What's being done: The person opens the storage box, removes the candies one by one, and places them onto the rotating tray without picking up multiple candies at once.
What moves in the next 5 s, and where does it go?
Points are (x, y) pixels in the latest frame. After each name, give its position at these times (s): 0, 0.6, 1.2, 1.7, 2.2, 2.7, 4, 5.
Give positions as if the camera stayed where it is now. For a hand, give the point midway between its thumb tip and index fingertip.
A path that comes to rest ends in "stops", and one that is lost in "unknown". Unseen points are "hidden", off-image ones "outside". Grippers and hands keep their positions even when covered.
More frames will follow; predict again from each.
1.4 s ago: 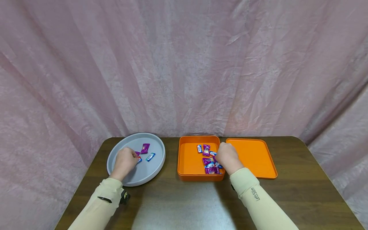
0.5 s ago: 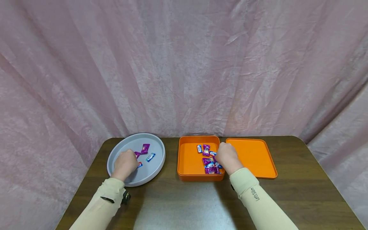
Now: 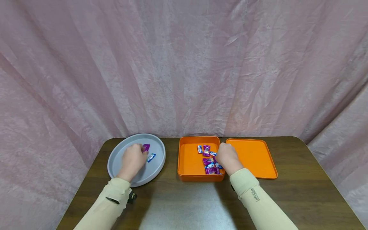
blue and white wrapped candy: (210, 166) (210, 166) (210, 166) (210, 166) (207, 165) (204, 163) (196, 157) (163, 140)
left hand: (146, 152) (192, 145) (209, 160) (211, 164) (208, 165) (205, 163) (197, 157) (165, 140)

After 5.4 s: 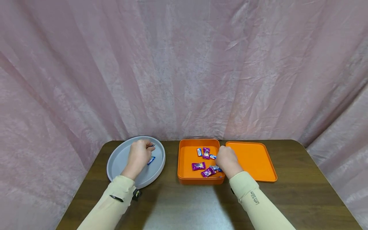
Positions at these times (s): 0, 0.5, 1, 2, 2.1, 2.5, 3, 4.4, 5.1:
blue and white wrapped candy: (153, 146) (154, 157) (153, 166) (151, 168) stops
purple wrapped candy: (198, 166) (198, 166) (198, 166) (198, 166) (198, 166) (198, 166) (202, 165) (202, 160) (181, 147)
left hand: (153, 147) (152, 159) (151, 166) (164, 146) (170, 145) (193, 149) (202, 161) (203, 161) (181, 147)

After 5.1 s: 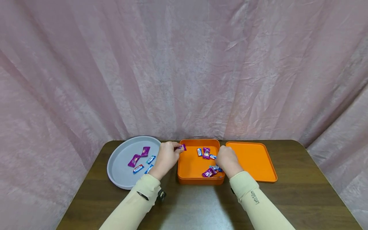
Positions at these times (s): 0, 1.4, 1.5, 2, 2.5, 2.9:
purple wrapped candy: (181, 148) (136, 168) (136, 173) (135, 175) (134, 174) hidden
left hand: (181, 147) (135, 170) (135, 173) (135, 174) (137, 165) (155, 148)

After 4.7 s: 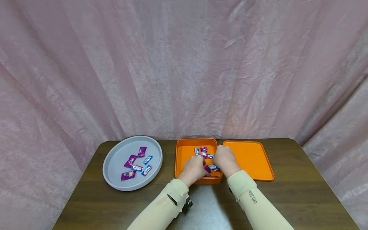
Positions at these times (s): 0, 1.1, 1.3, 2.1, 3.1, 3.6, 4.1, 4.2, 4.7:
purple wrapped candy: (207, 169) (199, 163) (198, 161) (184, 152) (149, 159) (143, 171) (143, 174) (143, 174) (141, 178)
left hand: (206, 170) (200, 164) (199, 162) (184, 153) (149, 161) (142, 173) (141, 176) (142, 176) (142, 171)

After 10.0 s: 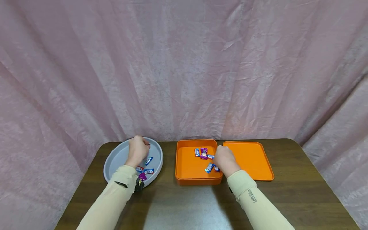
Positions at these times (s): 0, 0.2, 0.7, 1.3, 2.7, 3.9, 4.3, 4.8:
left hand: (148, 145) (148, 147) (151, 152) (148, 150) (194, 170) (202, 177) stops

